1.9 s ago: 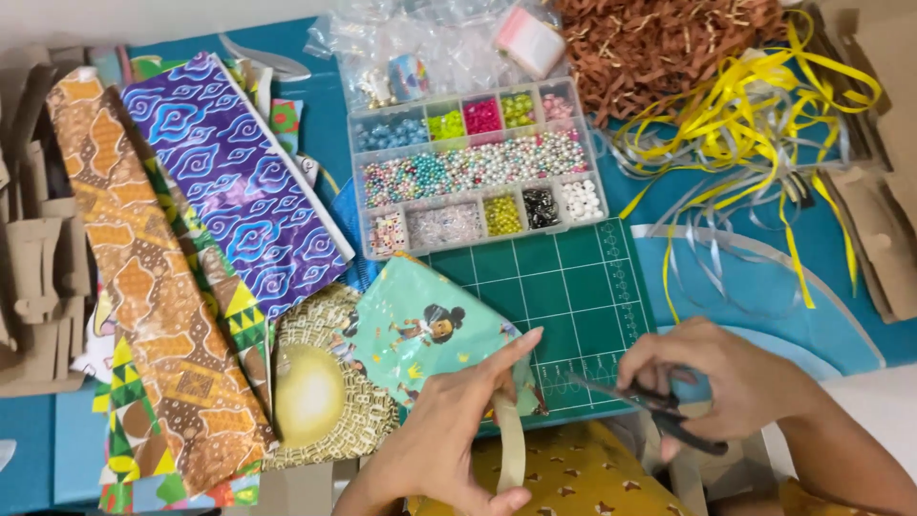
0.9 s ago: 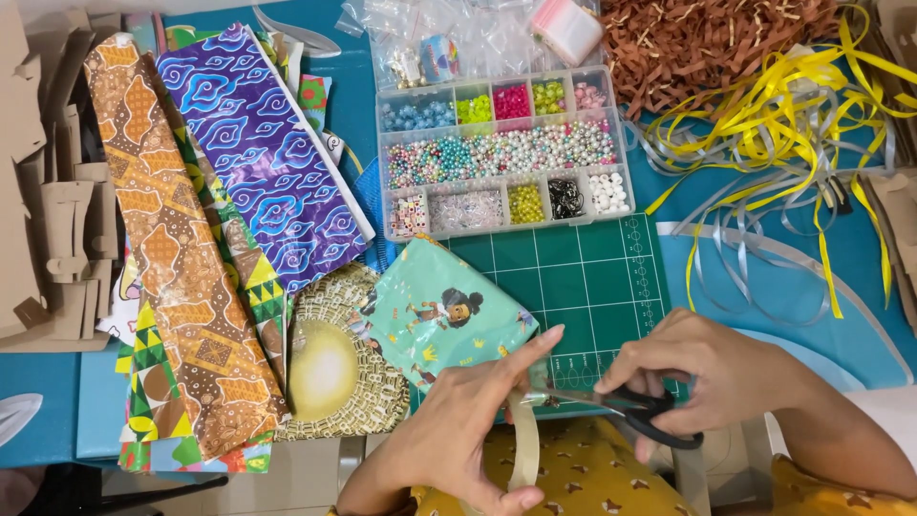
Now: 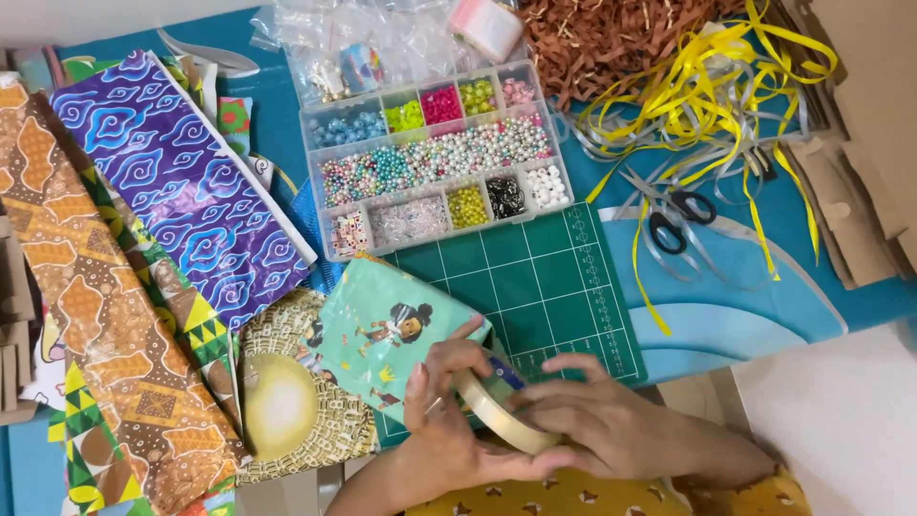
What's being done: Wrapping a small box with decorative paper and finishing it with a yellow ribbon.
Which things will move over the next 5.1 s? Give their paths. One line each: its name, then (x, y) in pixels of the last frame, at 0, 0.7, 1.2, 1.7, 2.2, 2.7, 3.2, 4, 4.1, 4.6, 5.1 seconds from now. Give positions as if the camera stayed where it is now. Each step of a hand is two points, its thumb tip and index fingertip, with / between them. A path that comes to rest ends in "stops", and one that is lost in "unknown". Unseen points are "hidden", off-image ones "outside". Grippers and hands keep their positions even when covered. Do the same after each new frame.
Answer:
roll of clear tape: (504, 406) (692, 198) stops
left hand: (561, 453)/(427, 360) (491, 371)/(451, 365) (450, 377)/(457, 355) (446, 384)/(447, 359) (465, 385)/(445, 359) (460, 381)/(457, 360) (464, 387)/(469, 359) (460, 382)/(440, 358) stops
right hand: (553, 452)/(518, 423) (582, 309)/(599, 281) (519, 412)/(509, 405) (510, 420)/(515, 418) (497, 419)/(499, 410) (499, 366)/(494, 349) (465, 381)/(457, 372) (490, 391)/(503, 378) (486, 388)/(496, 379) (485, 387)/(499, 380) (492, 396)/(509, 385)

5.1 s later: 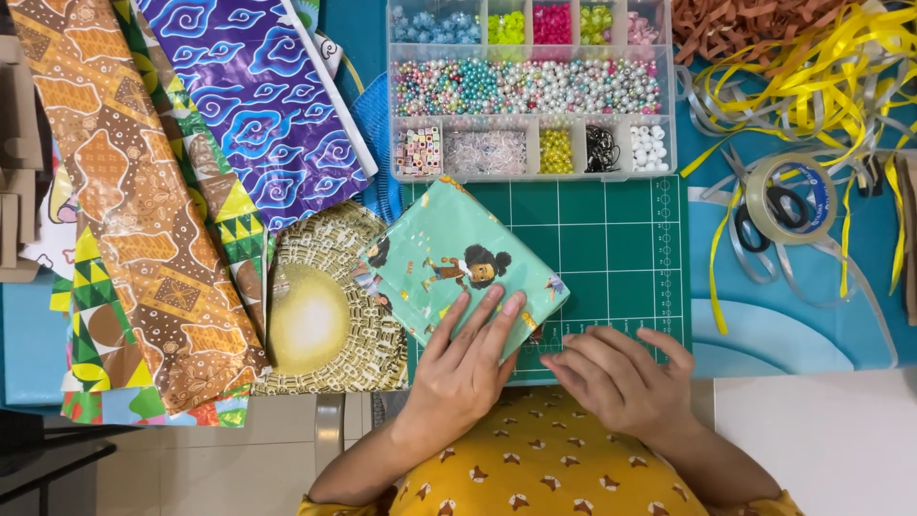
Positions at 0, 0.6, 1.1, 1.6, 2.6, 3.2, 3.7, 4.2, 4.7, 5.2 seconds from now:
box wrapped in mint-green cartoon paper: (464, 271) (464, 273) (463, 271) (463, 274) (469, 281) (537, 266) (555, 271) (574, 271) (571, 271) (557, 276)
left hand: (520, 338)/(515, 310) (521, 342)/(514, 310) (531, 335)/(512, 307) (529, 336)/(498, 308) (426, 311)/(364, 262) (473, 331)/(408, 272) (510, 374)/(458, 249) (476, 294)/(470, 206) (495, 292)/(476, 204) (431, 340)/(416, 263)
right hand: (543, 361)/(565, 354) (538, 342)/(547, 337) (537, 347)/(542, 326) (527, 315)/(527, 302) (578, 280)/(570, 248) (589, 341)/(637, 241) (615, 333)/(606, 316) (727, 280)/(656, 200) (729, 287)/(655, 205) (780, 208)/(754, 204)

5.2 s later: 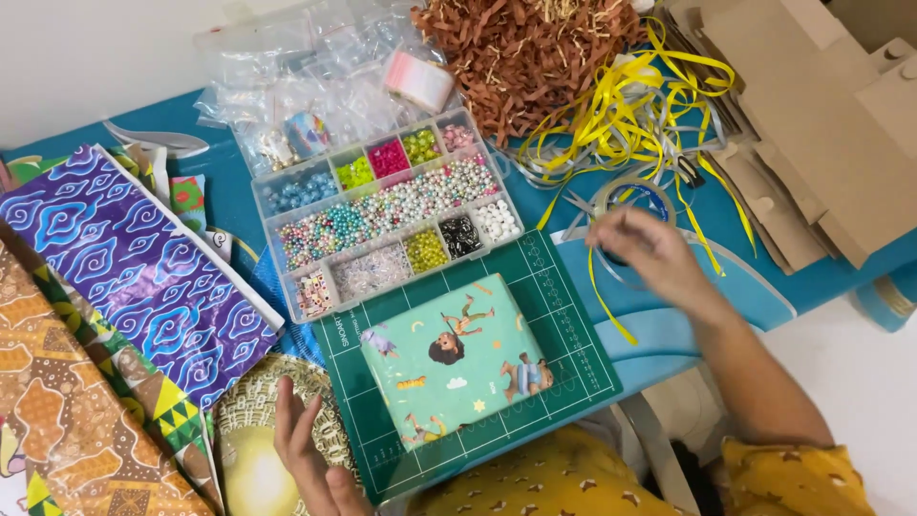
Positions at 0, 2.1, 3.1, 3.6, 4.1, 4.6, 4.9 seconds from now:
length of yellow ribbon: hidden (454, 327) (446, 350) (444, 347) (452, 352) stops
left hand: (329, 470)/(315, 400) (235, 420)/(212, 391) (403, 368)/(406, 374) (349, 387)/(381, 371) (363, 404)/(367, 386) (365, 395)/(378, 410) (382, 385)/(386, 399)
right hand: (606, 237)/(592, 238) (716, 198)/(729, 164) (493, 328)/(500, 334) (522, 319)/(515, 321) (543, 318)/(522, 309) (542, 312)/(543, 315) (526, 314)/(529, 312)

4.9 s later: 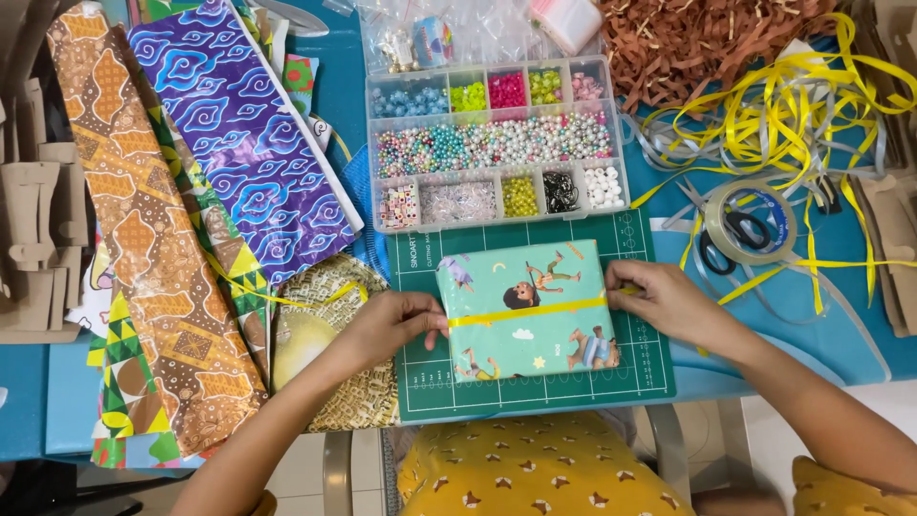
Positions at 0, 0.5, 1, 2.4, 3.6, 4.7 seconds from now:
box wrapped in mint-green cartoon paper: (527, 311) (533, 301) (546, 357) (531, 356) stops
length of yellow ribbon: (527, 311) (531, 295) (424, 310) (510, 273) (624, 276) (644, 265)
left hand: (447, 320)/(446, 335) (454, 312)/(433, 268) (458, 338)/(471, 304) (512, 284)/(557, 267) (578, 303)/(604, 296) (588, 282)/(569, 161)
right hand: (604, 295)/(607, 294) (599, 293)/(580, 276) (619, 307)/(599, 294) (672, 255)/(613, 249) (472, 294)/(488, 310) (588, 252)/(593, 255)

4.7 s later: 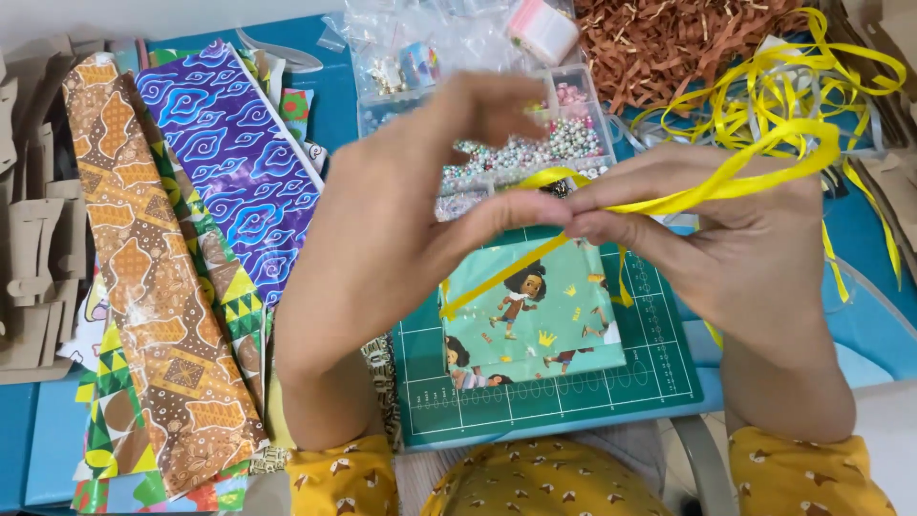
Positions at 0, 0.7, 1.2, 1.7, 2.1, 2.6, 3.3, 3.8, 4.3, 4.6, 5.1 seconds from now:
length of yellow ribbon: (630, 208) (499, 225) (501, 270) (585, 188) (645, 196) (610, 206) (533, 291) (533, 305) (537, 312) (535, 305) (536, 313)
left hand: (570, 222)/(535, 96) (482, 250)/(469, 230) (536, 252)/(520, 247) (572, 196)/(552, 180) (598, 179)/(602, 176) (559, 200)/(539, 189) (552, 430)/(547, 428) (572, 443)/(568, 454) (508, 425)/(510, 429) (505, 432)/(511, 441) (496, 402)/(534, 429)
right hand: (573, 213)/(578, 214) (509, 291)/(487, 277) (452, 310)/(475, 322) (585, 183)/(574, 207) (555, 267)/(578, 237) (576, 216)/(562, 199) (541, 186)/(535, 210) (500, 195)/(503, 208) (548, 216)/(550, 224) (549, 214)/(551, 221) (554, 211)/(531, 226)

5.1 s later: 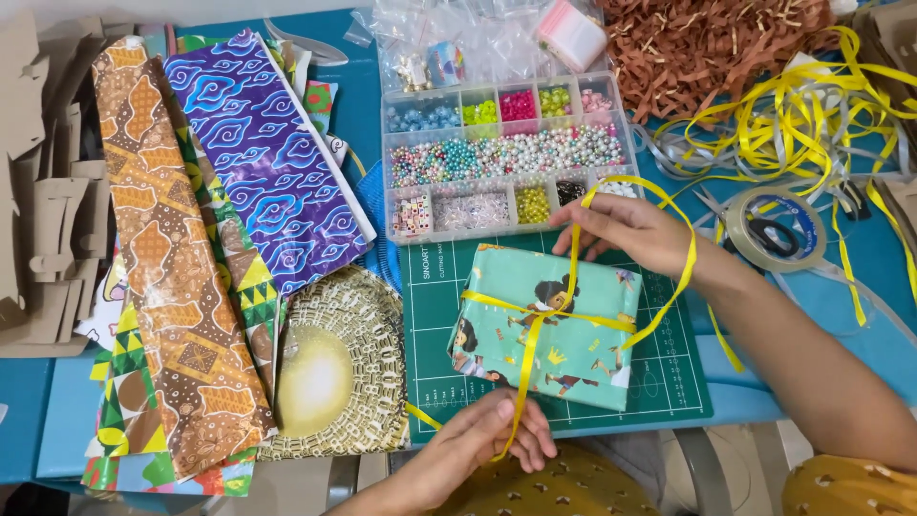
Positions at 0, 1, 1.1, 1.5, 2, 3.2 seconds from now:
box wrapped in mint-green cartoon paper: (546, 324) (557, 362) (551, 353) (518, 321) (528, 305) (531, 316)
length of yellow ribbon: (552, 314) (562, 354) (559, 347) (518, 322) (530, 303) (536, 319)
left hand: (508, 400)/(545, 429) (506, 424)/(517, 447) (496, 410)/(510, 430) (442, 345)/(462, 337) (443, 309)/(447, 305) (544, 300)/(525, 297)
right hand: (576, 214)/(550, 227) (588, 286)/(594, 300) (593, 287)/(594, 303) (630, 309)/(628, 309) (595, 310)/(587, 308) (535, 310)/(521, 300)

